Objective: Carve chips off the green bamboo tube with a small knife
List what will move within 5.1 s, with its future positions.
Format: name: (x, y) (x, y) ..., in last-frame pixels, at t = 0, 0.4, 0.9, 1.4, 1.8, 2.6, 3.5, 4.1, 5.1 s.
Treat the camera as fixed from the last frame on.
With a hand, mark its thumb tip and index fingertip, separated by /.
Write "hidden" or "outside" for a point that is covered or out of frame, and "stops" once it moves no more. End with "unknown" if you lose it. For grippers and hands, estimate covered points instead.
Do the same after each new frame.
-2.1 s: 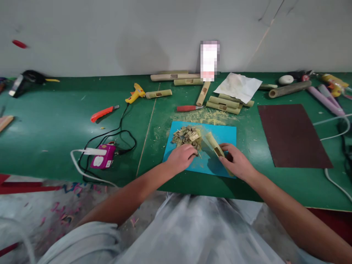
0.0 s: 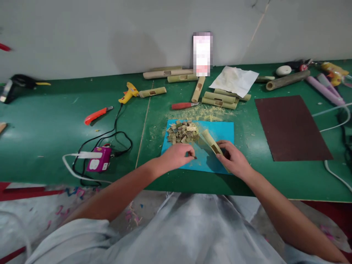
green bamboo tube with cut-out notch: (216, 150) (219, 150) (221, 148) (223, 146) (213, 150) (210, 149) (214, 152) stops
small thin scraping blade: hidden hidden hidden hidden (187, 131) (187, 141) (190, 148) (191, 153) (190, 147)
left hand: (192, 155)/(193, 157) (194, 141)/(195, 143) (195, 139)/(196, 140) (197, 133)/(198, 135) (187, 133)/(189, 131) (187, 143)/(187, 143) (189, 148)/(191, 147) (188, 152)/(192, 153) (188, 148)/(189, 145)
right hand: (218, 155)/(217, 151) (219, 154)/(218, 150) (220, 151)/(219, 146) (222, 149)/(220, 145) (220, 157)/(218, 150) (215, 154)/(212, 147) (200, 156)/(199, 150) stops

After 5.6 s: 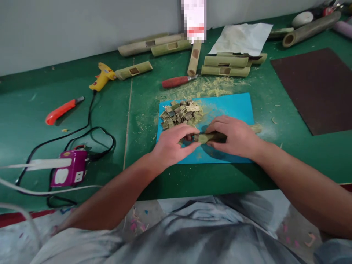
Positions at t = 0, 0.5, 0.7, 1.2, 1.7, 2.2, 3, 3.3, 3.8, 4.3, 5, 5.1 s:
small thin scraping blade: (195, 137) (197, 137) (197, 137) (199, 139) (202, 133) (205, 136) (197, 138) (198, 136) (202, 135) hidden hidden hidden
left hand: (199, 142)/(200, 135) (202, 142)/(202, 137) (201, 142)/(203, 138) (201, 140)/(200, 140) (201, 133)/(197, 126) (205, 137)/(204, 137) (200, 140)/(198, 138) (198, 136)/(200, 137) (201, 137)/(203, 137) (202, 136)/(202, 137) (203, 141)/(205, 141) (203, 141)/(205, 141)
right hand: (210, 142)/(207, 136) (209, 142)/(207, 136) (209, 142)/(207, 136) (208, 142)/(207, 136) (203, 140)/(203, 137) (207, 136)/(210, 142) (209, 141)/(207, 138) stops

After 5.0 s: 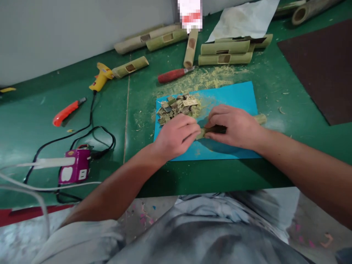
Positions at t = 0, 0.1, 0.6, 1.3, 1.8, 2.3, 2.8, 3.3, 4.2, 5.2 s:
small thin scraping blade: hidden hidden hidden hidden hidden hidden (194, 131) (198, 136) (199, 137) (204, 142)
left hand: (201, 136)/(203, 136) (201, 136)/(203, 136) (198, 135)/(201, 135) (197, 135)/(200, 136) (196, 136)/(200, 136) (195, 135)/(198, 135) (192, 131)/(194, 130) (198, 138)/(199, 137) (195, 138)/(201, 138) (198, 143)/(204, 143)
right hand: (206, 135)/(208, 133) (206, 135)/(208, 134) (206, 135)/(208, 134) (206, 136)/(208, 133) (206, 136)/(208, 133) (207, 138)/(208, 135) (210, 142)/(210, 132) (216, 140)/(212, 136) (214, 141)/(210, 138) (212, 146)/(207, 143)

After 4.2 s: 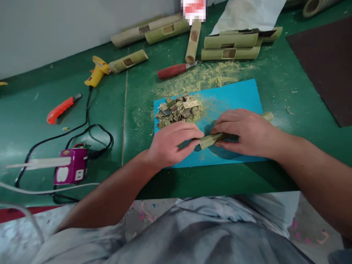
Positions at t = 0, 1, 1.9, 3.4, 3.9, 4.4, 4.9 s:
green bamboo tube with cut-out notch: (235, 131) (232, 133) (231, 132) (228, 132) (229, 136) stops
small thin scraping blade: (202, 137) (207, 143) (207, 145) (203, 145) (196, 140) stops
left hand: (198, 139)/(204, 138) (201, 144)/(208, 145) (204, 143)/(207, 148) (199, 144)/(205, 145) (193, 139)/(198, 139) (195, 140)/(196, 143) (195, 141)/(195, 144)

